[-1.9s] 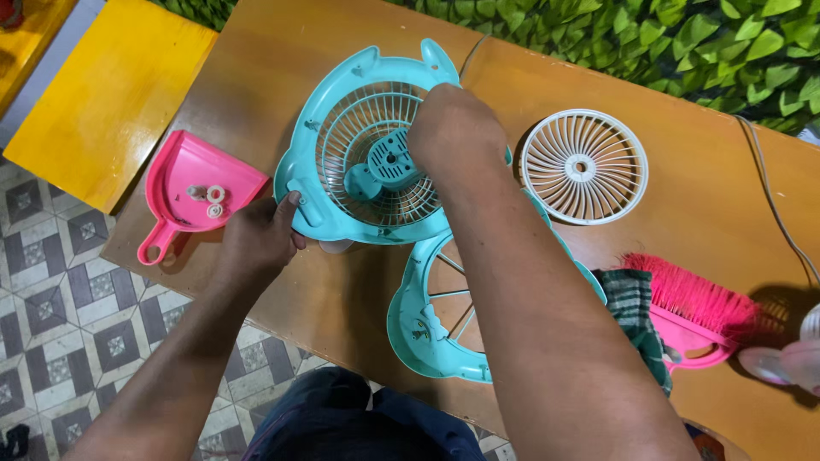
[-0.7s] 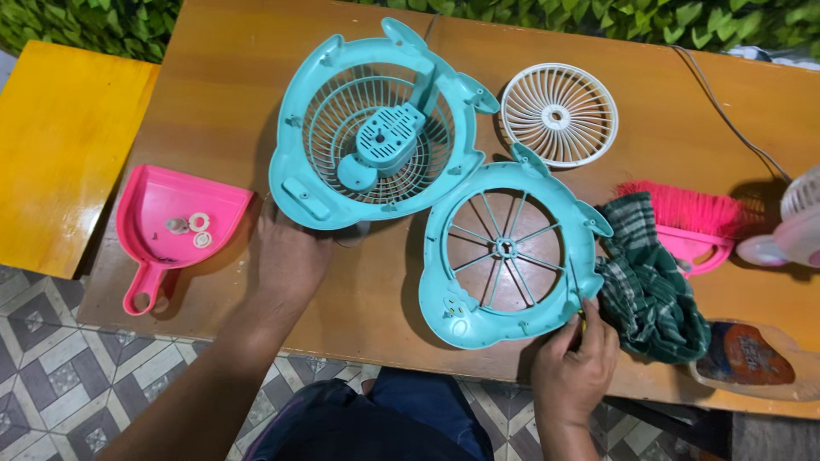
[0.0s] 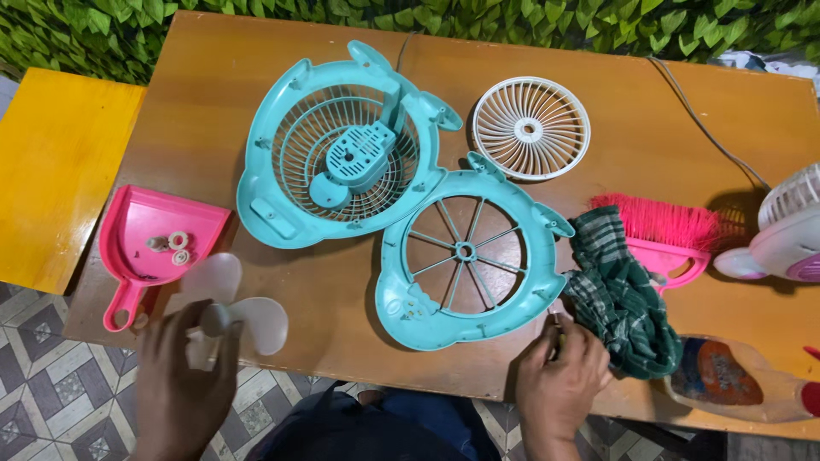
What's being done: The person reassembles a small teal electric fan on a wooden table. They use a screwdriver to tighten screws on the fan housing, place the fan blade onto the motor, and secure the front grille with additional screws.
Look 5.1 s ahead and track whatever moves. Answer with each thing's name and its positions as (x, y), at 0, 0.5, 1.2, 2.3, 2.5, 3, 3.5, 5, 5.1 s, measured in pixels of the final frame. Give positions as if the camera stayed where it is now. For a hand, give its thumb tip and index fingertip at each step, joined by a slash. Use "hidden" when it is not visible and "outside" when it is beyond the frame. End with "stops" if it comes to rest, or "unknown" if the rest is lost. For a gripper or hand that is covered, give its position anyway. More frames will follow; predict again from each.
teal penguin-shaped front grille: (465, 254) (465, 254) (465, 254) (473, 249) (474, 246) (438, 149) (348, 119) (347, 131) (347, 128)
translucent fan blade: (220, 318) (340, 150) (360, 137) (349, 148) stops
screwdriver with yellow and black handle: (556, 327) hidden hidden (542, 294) stops
left hand: (240, 323)/(209, 296) (354, 168)/(331, 129) (361, 161)/(348, 124) (379, 319)/(366, 263) (411, 370)/(405, 295) (344, 267)/(358, 255) (249, 192)/(275, 190) (262, 206)/(272, 197) (265, 208)/(268, 189)
right hand: (549, 332)/(562, 321) (451, 187)/(455, 166) (403, 168)/(400, 146) (515, 310)/(507, 332) (519, 302)/(508, 312) (597, 207)/(611, 192) (468, 101)/(473, 87) (458, 113)/(461, 101) (455, 101)/(457, 86)

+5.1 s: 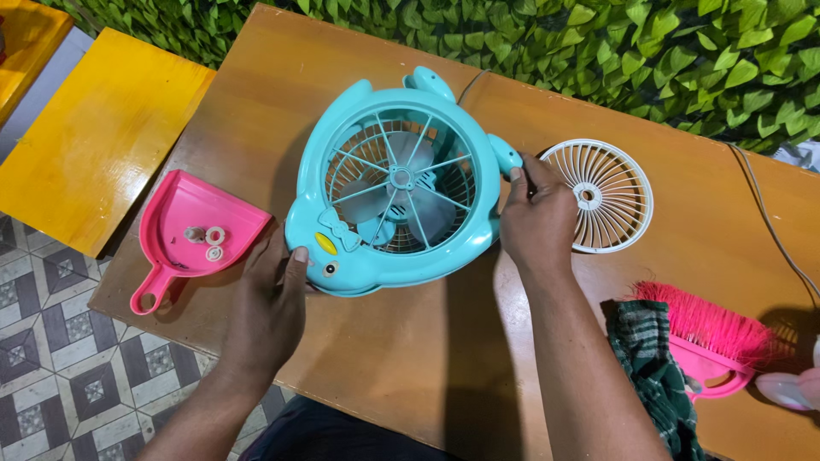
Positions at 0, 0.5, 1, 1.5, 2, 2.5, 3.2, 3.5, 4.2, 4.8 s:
teal fan rear housing with motor: (396, 193) (397, 192) (380, 220) (372, 226) (373, 224) (373, 228) (376, 228) (375, 226) (379, 141) (392, 240)
teal penguin-shaped front grille: (401, 179) (399, 179) (380, 208) (374, 215) (377, 217) (375, 221) (380, 218) (379, 220) (377, 211) (380, 321)
translucent fan blade: (400, 188) (398, 190) (382, 215) (378, 222) (379, 220) (378, 226) (381, 226) (379, 225) hidden hidden
left hand: (303, 246)/(308, 222) (321, 263)/(318, 231) (258, 218)/(282, 216) (260, 211)/(284, 212) (255, 219)/(288, 220) (257, 224)/(271, 245) (267, 227)/(279, 247) (264, 227)/(279, 242) (260, 232)/(264, 199) (285, 275)/(297, 239)
right hand: (514, 167)/(519, 151) (509, 153)/(509, 136) (503, 235)/(481, 237) (478, 247)/(462, 254) (480, 253)/(466, 261) (475, 264)/(465, 260) (472, 199)/(458, 215) (473, 203)/(459, 211) (475, 223)/(492, 185) (484, 292)/(483, 251)

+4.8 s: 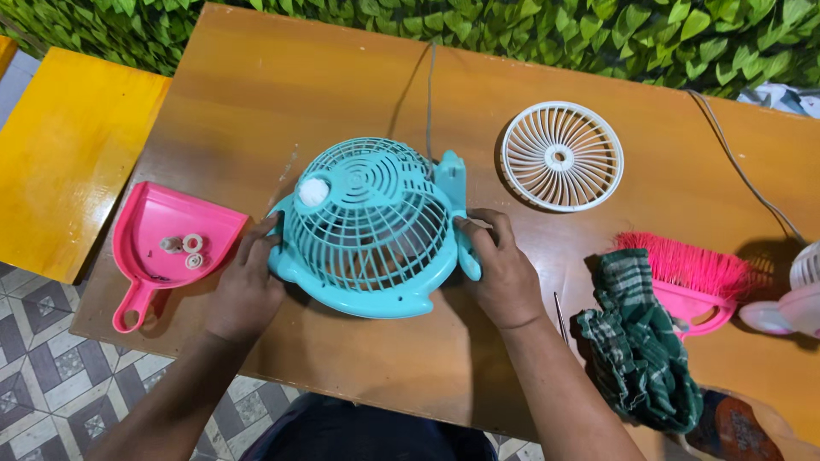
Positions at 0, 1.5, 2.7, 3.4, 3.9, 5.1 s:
teal fan rear housing with motor: (372, 224) (382, 210) stops
screwdriver with yellow and black handle: (561, 320) (551, 345) (556, 353) (502, 323) (456, 297) hidden
left hand: (269, 272)/(276, 234) (184, 274)/(177, 261) (225, 357)/(232, 351) (377, 333)/(387, 336) (381, 321)/(384, 325) (335, 265)/(345, 279)
right hand: (467, 262)/(460, 222) (546, 350)/(565, 346) (560, 357)/(575, 356) (391, 343)/(398, 330) (439, 305)/(440, 301) (440, 314)/(429, 271)

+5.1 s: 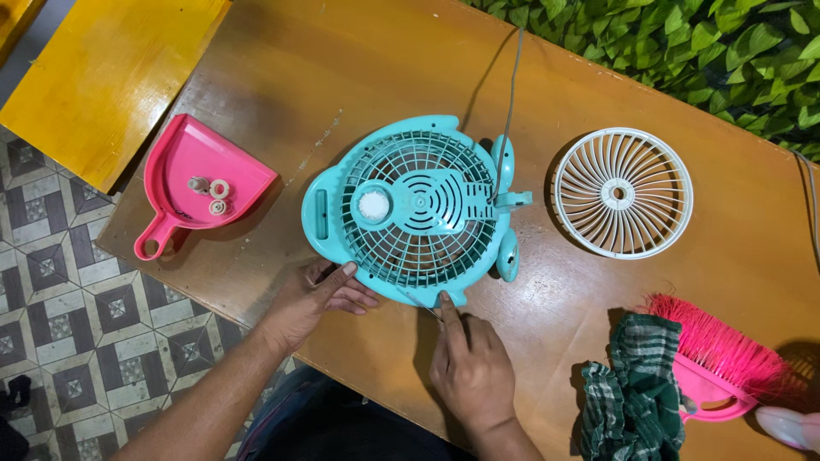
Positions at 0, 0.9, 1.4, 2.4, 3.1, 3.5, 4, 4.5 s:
screwdriver with yellow and black handle: hidden (519, 338) (507, 337) (463, 299) (450, 269) hidden hidden hidden
left hand: (352, 262)/(360, 274) (363, 269)/(376, 282) stops
right hand: (448, 337)/(447, 294) (513, 343)/(521, 333) (502, 337)/(507, 319) (463, 315)/(489, 306) (454, 310)/(470, 295) (446, 295)/(473, 285) (449, 302)/(457, 260) (452, 296)/(467, 290)

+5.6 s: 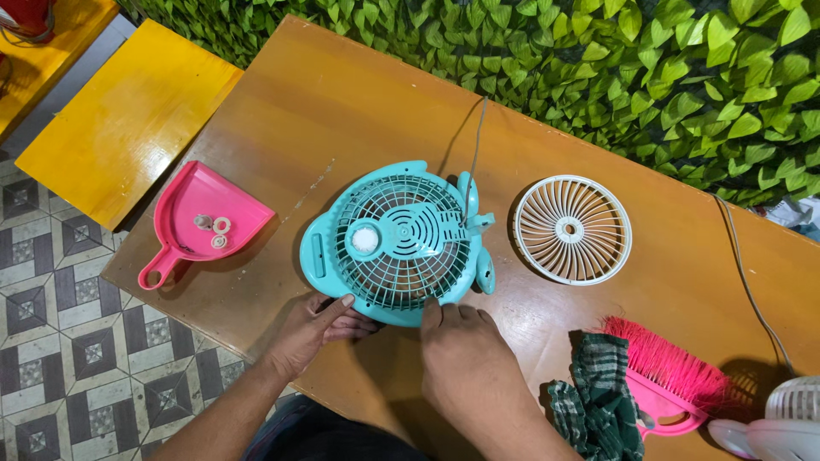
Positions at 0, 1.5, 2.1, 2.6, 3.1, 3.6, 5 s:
teal fan rear housing with motor: (397, 241) (397, 239) (419, 254) (414, 249) (414, 249) (414, 249) (409, 244)
screwdriver with yellow and black handle: hidden (480, 333) (473, 318) (475, 343) (459, 350) (459, 351) (380, 339)
left hand: (349, 297)/(359, 305) (300, 262)/(311, 270) (356, 331)/(364, 333) (201, 276)/(205, 265) (179, 248)/(174, 246) (186, 244)/(171, 246) (350, 316)/(346, 328)
right hand: (441, 346)/(442, 320) (461, 326)/(478, 325) (458, 314)/(473, 312) (467, 341)/(474, 342) (454, 352)/(466, 338) (455, 353)/(469, 339) (388, 347)/(390, 334)

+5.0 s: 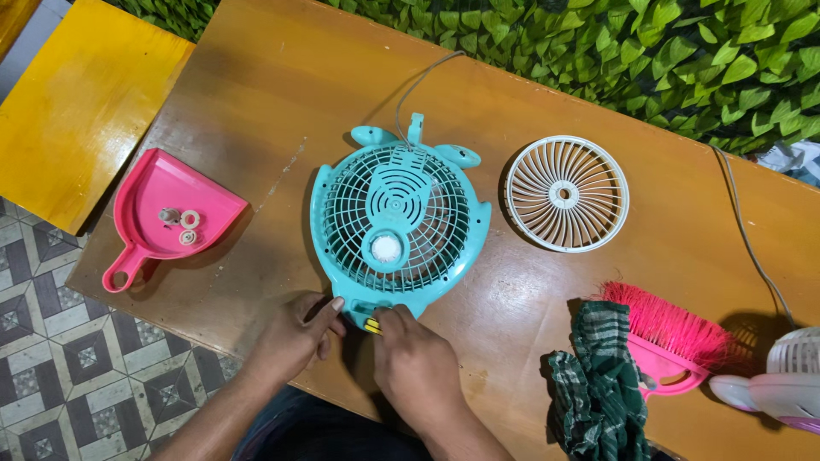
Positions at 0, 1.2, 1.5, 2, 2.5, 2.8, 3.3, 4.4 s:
screwdriver with yellow and black handle: (372, 325) (424, 304) (467, 298) (448, 312) (442, 310) (441, 309) hidden hidden
left hand: (340, 303)/(337, 316) (375, 317)/(387, 328) (377, 316)/(387, 324) (378, 315)/(389, 322) (377, 315)/(390, 321) (377, 315)/(388, 322) stops
right hand: (381, 332)/(382, 319) (410, 312)/(426, 319) (450, 299)/(455, 314) (443, 311)/(457, 305) (435, 311)/(451, 304) (435, 312)/(449, 306) (418, 350)/(428, 331) (401, 345)/(408, 300)

